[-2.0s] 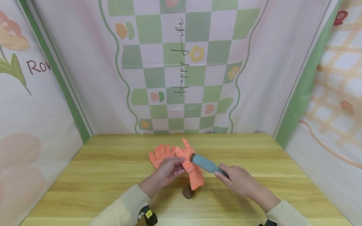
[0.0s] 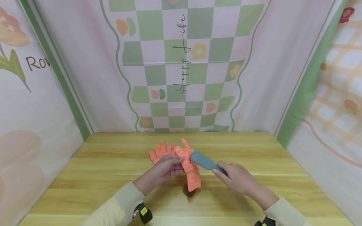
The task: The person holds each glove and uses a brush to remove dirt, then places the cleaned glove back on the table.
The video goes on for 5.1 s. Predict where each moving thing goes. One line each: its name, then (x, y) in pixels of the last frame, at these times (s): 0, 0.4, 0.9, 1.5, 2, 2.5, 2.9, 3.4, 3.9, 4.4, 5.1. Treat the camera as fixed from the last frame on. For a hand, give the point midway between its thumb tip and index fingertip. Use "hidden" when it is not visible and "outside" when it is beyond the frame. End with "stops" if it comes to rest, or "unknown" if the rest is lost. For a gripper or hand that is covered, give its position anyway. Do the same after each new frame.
orange knit glove: (190, 165) (189, 162) (188, 161) (188, 161) (188, 162) (185, 159) (186, 159) (186, 160) (186, 161) (185, 160) (187, 158)
flat brown piece of dirt: (191, 159) (191, 156) (191, 155) (191, 154) (190, 154) (189, 154) (189, 153) (190, 153) (188, 154) (190, 154) (190, 151)

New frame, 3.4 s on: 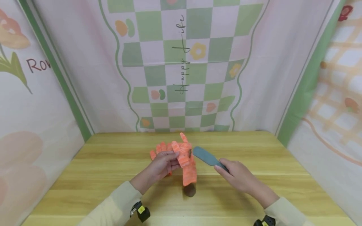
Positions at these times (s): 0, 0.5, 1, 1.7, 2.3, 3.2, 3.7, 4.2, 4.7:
flat brown piece of dirt: (190, 153) (188, 154) (191, 154) (190, 151) (191, 152) (192, 154) (197, 165) (218, 222) (218, 222)

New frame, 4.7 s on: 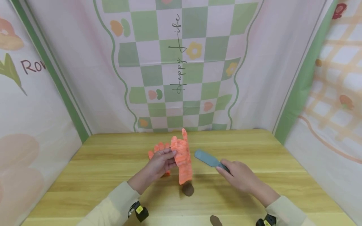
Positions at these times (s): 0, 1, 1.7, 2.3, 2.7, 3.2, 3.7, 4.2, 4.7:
teal cleaning brush: (212, 161) (202, 160) (207, 162) (207, 156) (202, 157) (203, 161) (210, 162) (205, 153) (202, 159)
right hand: (227, 170) (218, 169) (223, 171) (224, 167) (218, 168) (219, 170) (225, 171) (221, 164) (217, 168)

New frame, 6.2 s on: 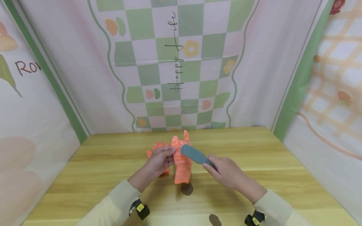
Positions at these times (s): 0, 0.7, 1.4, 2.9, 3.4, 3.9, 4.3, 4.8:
orange knit glove: (182, 158) (178, 154) (181, 154) (187, 158) (192, 163) (195, 168) (197, 168) (199, 168)
teal cleaning brush: (199, 157) (205, 164) (212, 167) (215, 146) (204, 145) (196, 148) stops
left hand: (185, 149) (182, 148) (183, 146) (192, 149) (197, 153) (201, 155) (202, 157) (204, 157)
right hand: (215, 167) (220, 171) (228, 176) (226, 159) (213, 157) (204, 159) (203, 160) (206, 163)

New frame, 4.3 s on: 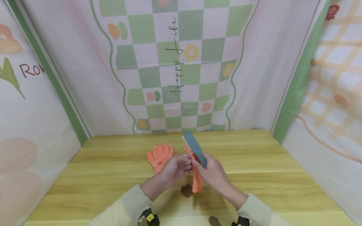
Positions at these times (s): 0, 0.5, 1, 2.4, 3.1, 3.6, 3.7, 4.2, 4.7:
orange knit glove: (196, 169) (199, 169) (200, 168) (196, 162) (194, 160) (191, 158) (191, 158) (189, 157) (187, 158)
teal cleaning brush: (196, 149) (196, 150) (197, 147) (206, 142) (212, 141) (216, 137) (214, 140) (201, 156) (199, 163)
left hand: (202, 158) (204, 158) (200, 160) (195, 160) (193, 157) (190, 156) stops
right hand: (203, 161) (205, 164) (207, 160) (216, 155) (221, 156) (226, 154) (224, 156) (215, 169) (214, 174)

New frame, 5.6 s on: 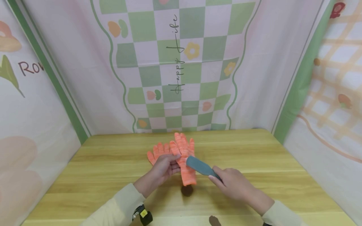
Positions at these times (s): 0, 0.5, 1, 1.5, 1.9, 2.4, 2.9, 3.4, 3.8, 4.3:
orange knit glove: (186, 159) (182, 155) (184, 156) (183, 157) (182, 157) (181, 154) (183, 157) (183, 156) stops
teal cleaning brush: (204, 168) (212, 163) (201, 161) (199, 165) (200, 167) (209, 167) (205, 156) (198, 166) (201, 169) (211, 159)
left hand: (189, 157) (184, 152) (186, 153) (185, 154) (185, 154) (183, 152) (186, 153) (185, 154) (183, 152) (182, 151)
right hand: (219, 178) (227, 175) (216, 174) (214, 176) (215, 178) (224, 178) (220, 170) (214, 177) (217, 180) (226, 172)

